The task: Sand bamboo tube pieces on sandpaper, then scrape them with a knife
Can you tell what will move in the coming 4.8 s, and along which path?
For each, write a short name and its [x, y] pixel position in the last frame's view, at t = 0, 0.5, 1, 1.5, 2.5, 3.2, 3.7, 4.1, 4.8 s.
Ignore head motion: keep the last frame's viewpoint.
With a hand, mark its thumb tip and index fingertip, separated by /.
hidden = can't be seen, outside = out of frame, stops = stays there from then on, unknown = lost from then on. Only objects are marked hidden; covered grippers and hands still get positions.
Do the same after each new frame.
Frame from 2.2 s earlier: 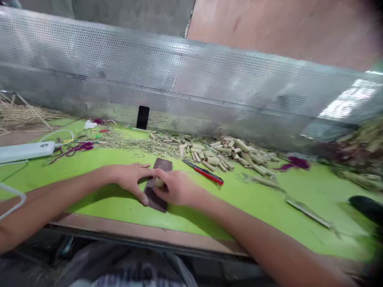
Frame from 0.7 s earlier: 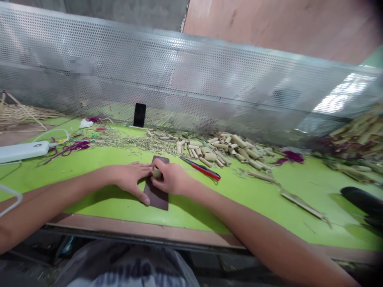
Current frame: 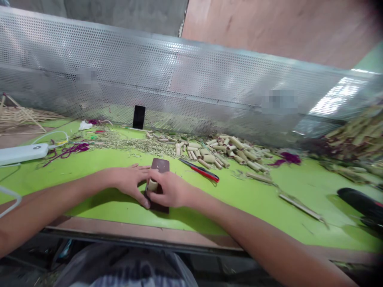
pale bamboo tube piece: [153, 185] [160, 175] [158, 185] [158, 179] [155, 186] [161, 177] [157, 187] [164, 175] [155, 187]
right hand: [152, 191]/[147, 178] [154, 186]/[153, 180] [154, 190]/[151, 182] [153, 187]/[153, 179] [151, 192]/[149, 182] [156, 184]/[158, 178] [155, 194]/[151, 181] [164, 182]/[163, 176] [158, 196]/[149, 178]

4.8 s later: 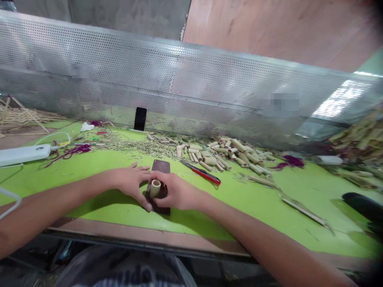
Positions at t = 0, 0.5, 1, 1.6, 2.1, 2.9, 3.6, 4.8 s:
pale bamboo tube piece: [155, 188] [157, 182] [167, 171] [158, 183] [156, 179] [159, 179] [164, 172] [159, 178]
right hand: [158, 197]/[149, 180] [158, 195]/[151, 178] [165, 183]/[161, 170] [159, 193]/[152, 177] [155, 191]/[152, 175] [154, 189]/[150, 178] [159, 183]/[159, 176] [158, 183]/[159, 182]

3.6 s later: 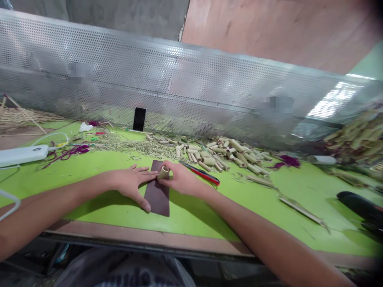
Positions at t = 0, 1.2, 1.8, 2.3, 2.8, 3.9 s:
pale bamboo tube piece: [163, 173] [159, 179] [154, 186] [158, 179] [153, 189] [155, 182]
right hand: [158, 184]/[158, 177] [157, 184]/[158, 183] [154, 190]/[156, 189] [156, 183]/[158, 184] [155, 192]/[150, 187] [156, 186]/[156, 187]

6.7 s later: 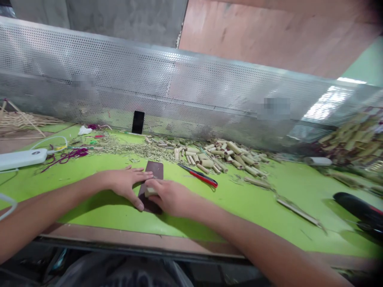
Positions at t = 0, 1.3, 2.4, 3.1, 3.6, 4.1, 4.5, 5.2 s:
pale bamboo tube piece: [151, 191] [149, 191] [149, 194] [148, 195] [155, 179] [148, 194] [149, 194] [150, 189]
right hand: [150, 195]/[147, 189] [149, 192]/[150, 190] [151, 195]/[151, 194] [149, 197]/[148, 193] [153, 186]/[155, 188] [149, 191]/[148, 190] stops

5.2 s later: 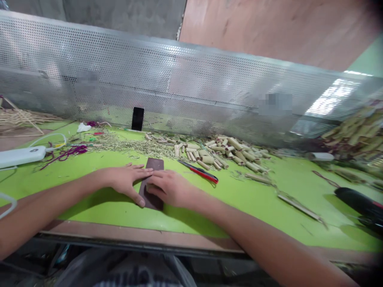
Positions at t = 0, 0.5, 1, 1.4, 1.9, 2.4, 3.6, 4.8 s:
pale bamboo tube piece: [150, 186] [149, 189] [152, 177] [146, 192] [144, 194] [153, 187] [157, 176] hidden
left hand: [144, 209]/[152, 172] [144, 207]/[152, 172] [145, 208]/[152, 171] [144, 208]/[153, 173] [143, 208]/[154, 173] [144, 207]/[152, 172] [145, 209]/[153, 171] [147, 180]/[152, 172]
right hand: [149, 188]/[149, 187] [149, 190]/[148, 187] [149, 185]/[148, 182] [146, 192]/[146, 192] [145, 198]/[146, 194] [150, 190]/[150, 183] [157, 181]/[160, 184] [200, 141]/[207, 142]

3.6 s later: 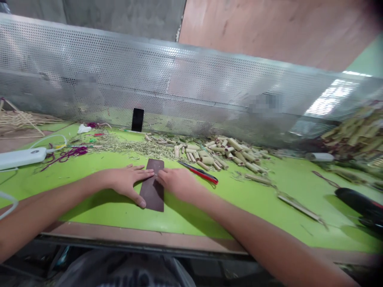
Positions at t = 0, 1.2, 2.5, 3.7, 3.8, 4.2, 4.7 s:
left hand: [145, 210]/[154, 172] [148, 181]/[153, 173] [146, 181]/[154, 173] [148, 177]/[152, 168] [152, 182]/[158, 162] [154, 182]/[159, 169] [152, 178]/[159, 165]
right hand: [158, 182]/[161, 185] [201, 142]/[208, 143] [174, 138]/[177, 136] [158, 179]/[157, 175] [156, 180]/[156, 176] [160, 172]/[159, 172] [170, 164]/[170, 167]

